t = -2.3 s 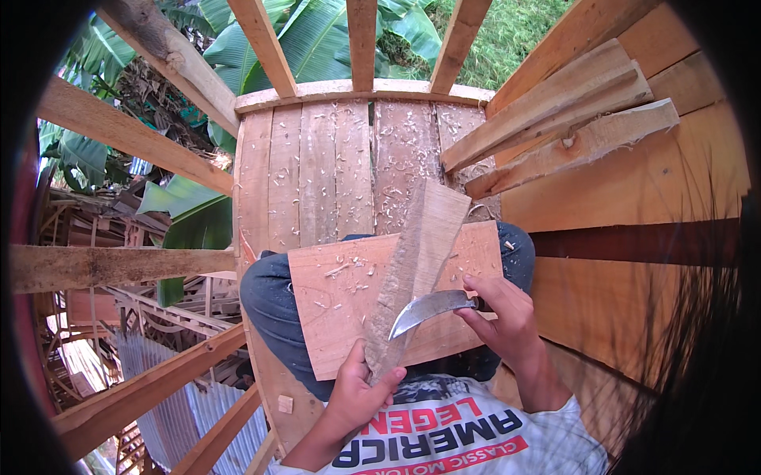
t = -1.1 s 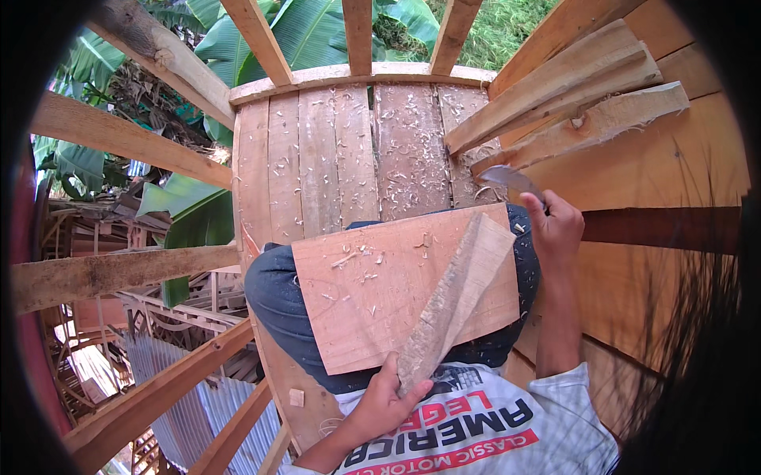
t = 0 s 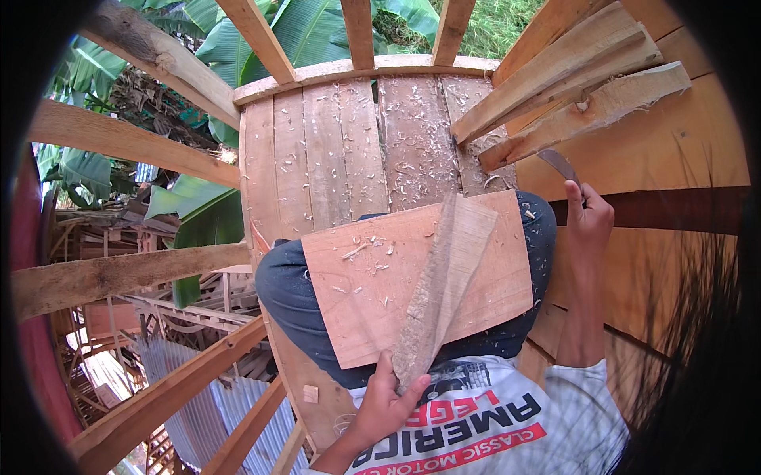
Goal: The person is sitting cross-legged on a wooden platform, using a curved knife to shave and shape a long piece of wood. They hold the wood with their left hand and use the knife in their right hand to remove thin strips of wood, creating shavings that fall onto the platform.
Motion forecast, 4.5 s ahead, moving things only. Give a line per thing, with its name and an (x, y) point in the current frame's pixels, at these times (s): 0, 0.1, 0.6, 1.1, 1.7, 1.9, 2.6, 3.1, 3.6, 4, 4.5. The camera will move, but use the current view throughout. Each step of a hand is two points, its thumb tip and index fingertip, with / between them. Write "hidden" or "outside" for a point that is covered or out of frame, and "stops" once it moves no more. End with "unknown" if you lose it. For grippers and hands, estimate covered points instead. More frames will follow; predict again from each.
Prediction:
long rough piece of wood: (440, 291) (403, 269) (476, 298) (431, 280) (426, 274) (425, 272) (432, 283) (428, 272) (442, 279) (418, 269) (461, 290)
curved knife: (565, 170) (505, 234) (535, 176) (498, 240) (481, 268) (480, 264) (491, 249) (493, 255) (486, 272) (553, 238) (574, 191)
left hand: (422, 372)/(405, 361) (412, 360)/(396, 352) (437, 376)/(424, 351) (420, 365)/(407, 349) (420, 368)/(404, 353) (419, 368)/(403, 355) (422, 374)/(407, 361) (423, 374)/(408, 361) (425, 371)/(408, 358) (421, 369)/(406, 352) (427, 374)/(409, 351)
right hand: (546, 189)/(567, 211) (506, 244)/(537, 248) (538, 194)/(556, 217) (495, 258)/(530, 257) (478, 285)/(517, 277) (481, 279)/(521, 270) (487, 272)/(526, 272) (504, 250)/(539, 258) (489, 285)/(525, 279) (550, 249)/(563, 259) (568, 210)/(571, 235)

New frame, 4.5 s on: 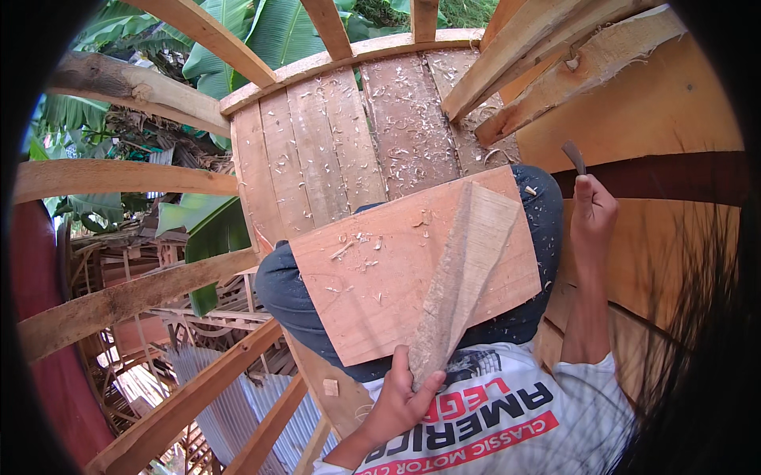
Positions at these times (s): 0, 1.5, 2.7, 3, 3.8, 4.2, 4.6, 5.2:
long rough piece of wood: (463, 279) (430, 266) (426, 260) (416, 256) (406, 260) (431, 271) (408, 253) (409, 266)
curved knife: (577, 162) (469, 257) (478, 241) (468, 235) (497, 226) (529, 179) (482, 241) (478, 220)
left hand: (431, 370)/(413, 346) (422, 369)/(408, 356) (424, 363)/(408, 351) (418, 361)/(403, 348) (415, 360)/(401, 344) (425, 360)/(405, 327) (427, 352)/(396, 308) (424, 352)/(391, 316)
right hand: (570, 184)/(579, 211) (474, 264)/(518, 256) (477, 259)/(519, 250) (474, 238)/(517, 235) (500, 226)/(536, 224) (526, 194)/(556, 208) (484, 261)/(521, 250) (476, 241)/(518, 235)

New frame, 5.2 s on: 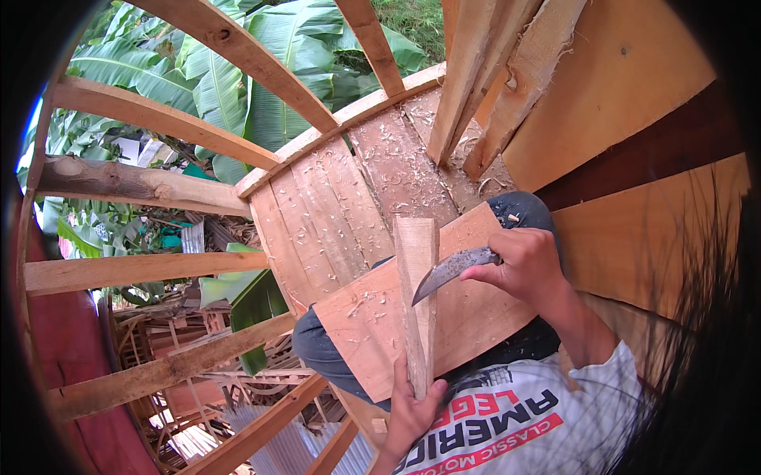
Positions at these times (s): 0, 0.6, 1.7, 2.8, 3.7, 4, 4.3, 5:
long rough piece of wood: (420, 309) (425, 288) (456, 236) (403, 191) (407, 201) (403, 214) (385, 236) (398, 236)
curved knife: (461, 261) (459, 283) (498, 204) (495, 256) (457, 296) (450, 285) (477, 212) (442, 301)
left hand: (442, 382)/(412, 354) (443, 377)/(423, 349) (456, 339)/(410, 294) (457, 335)/(437, 339) (469, 345)/(456, 322) (468, 352)/(455, 346) (454, 365)/(442, 364) (456, 367)/(448, 359)
right hand: (462, 281)/(503, 265) (462, 291)/(501, 279) (449, 284)/(445, 266) (495, 281)/(483, 311) (453, 316)/(494, 281) (444, 292)/(488, 263) (473, 229)/(508, 227) (437, 320)/(476, 285)

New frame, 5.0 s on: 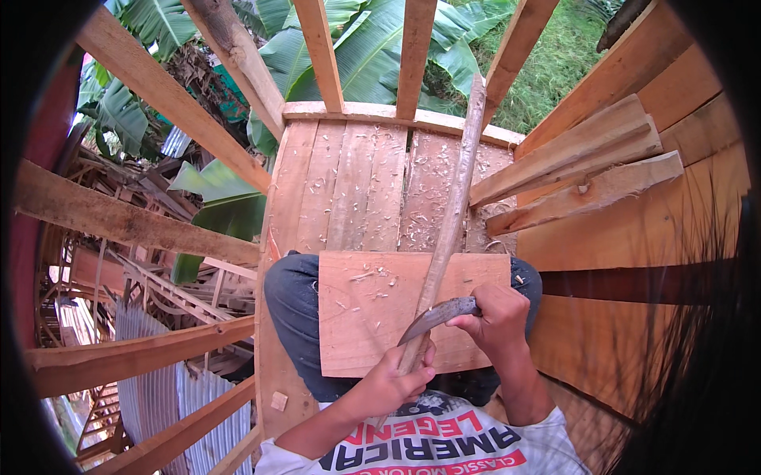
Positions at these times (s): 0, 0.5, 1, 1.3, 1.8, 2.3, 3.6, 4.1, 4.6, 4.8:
long rough piece of wood: (447, 237) (425, 239) (445, 250) (462, 264) (447, 256) (444, 267) (440, 265) (431, 258) (423, 263) (431, 253)
curved knife: (448, 310) (483, 286) (445, 303) (522, 261) (445, 314) (498, 295) (444, 325) (445, 301) (514, 237) (444, 303)
left hand: (436, 372)/(430, 362) (413, 375)/(407, 371) (430, 387)/(429, 378) (427, 388)/(425, 389) (423, 382)/(422, 387) (419, 391)/(416, 393) (416, 379)/(414, 375) (416, 380)/(412, 377) (404, 384)/(402, 382) (402, 375)/(400, 372)
right hand: (439, 323)/(480, 311) (478, 294)/(501, 302) (457, 292)/(485, 295) (515, 272)/(525, 288) (440, 325)/(477, 317) (490, 302)/(513, 311) (442, 336)/(479, 328) (439, 313)/(481, 305) (517, 248)/(523, 266) (443, 314)/(471, 314)

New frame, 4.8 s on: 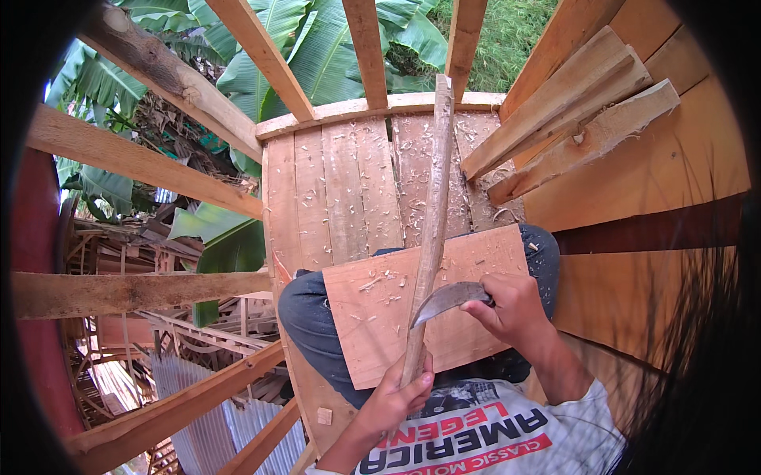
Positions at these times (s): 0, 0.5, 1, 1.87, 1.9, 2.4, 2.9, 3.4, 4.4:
long rough piece of wood: (433, 243) (436, 247) (415, 248) (412, 246) (417, 245) (459, 256) (454, 249) (440, 239) (450, 244)
curved knife: (458, 293) (456, 278) (463, 271) (467, 275) (463, 283) (494, 263) (462, 315) (445, 326) (462, 310)
left hand: (431, 375)/(429, 372) (441, 379)/(441, 376) (427, 382)/(428, 379) (425, 377)/(426, 378) (426, 377)/(428, 378) (449, 371)/(450, 368) (445, 361)/(445, 363) (448, 365)/(443, 360) (442, 367)/(436, 349)
right hand: (459, 306)/(489, 298) (451, 292)/(495, 276) (464, 284)/(495, 279) (472, 283)/(485, 284) (465, 292)/(475, 294) (445, 300)/(448, 301) (456, 328)/(472, 324) (448, 337)/(486, 313) (462, 324)/(499, 305)

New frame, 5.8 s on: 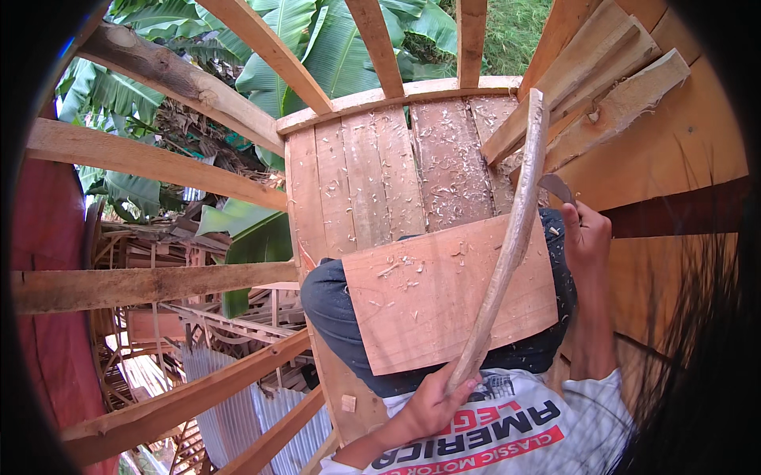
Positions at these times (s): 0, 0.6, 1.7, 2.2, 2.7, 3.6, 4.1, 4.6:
long rough piece of wood: (511, 255) (461, 239) (388, 189) (334, 252) (445, 322) (461, 283) (439, 248) (421, 232)
curved knife: (560, 191) (476, 260) (549, 276) (595, 245) (615, 210) (589, 153) (495, 263) (449, 271)
left hand: (473, 378)/(476, 372) (466, 373)/(468, 369) (488, 290)/(487, 277) (524, 276)/(508, 247) (534, 300)/(517, 265) (384, 363)/(364, 340) (398, 361)/(370, 345) (408, 364)/(378, 345)
right hand: (552, 207)/(565, 230) (494, 245)/(521, 248) (500, 330)/(532, 320) (543, 287)/(566, 292) (569, 250)/(587, 248) (558, 175)/(561, 186) (509, 275)/(524, 268) (477, 285)/(488, 269)

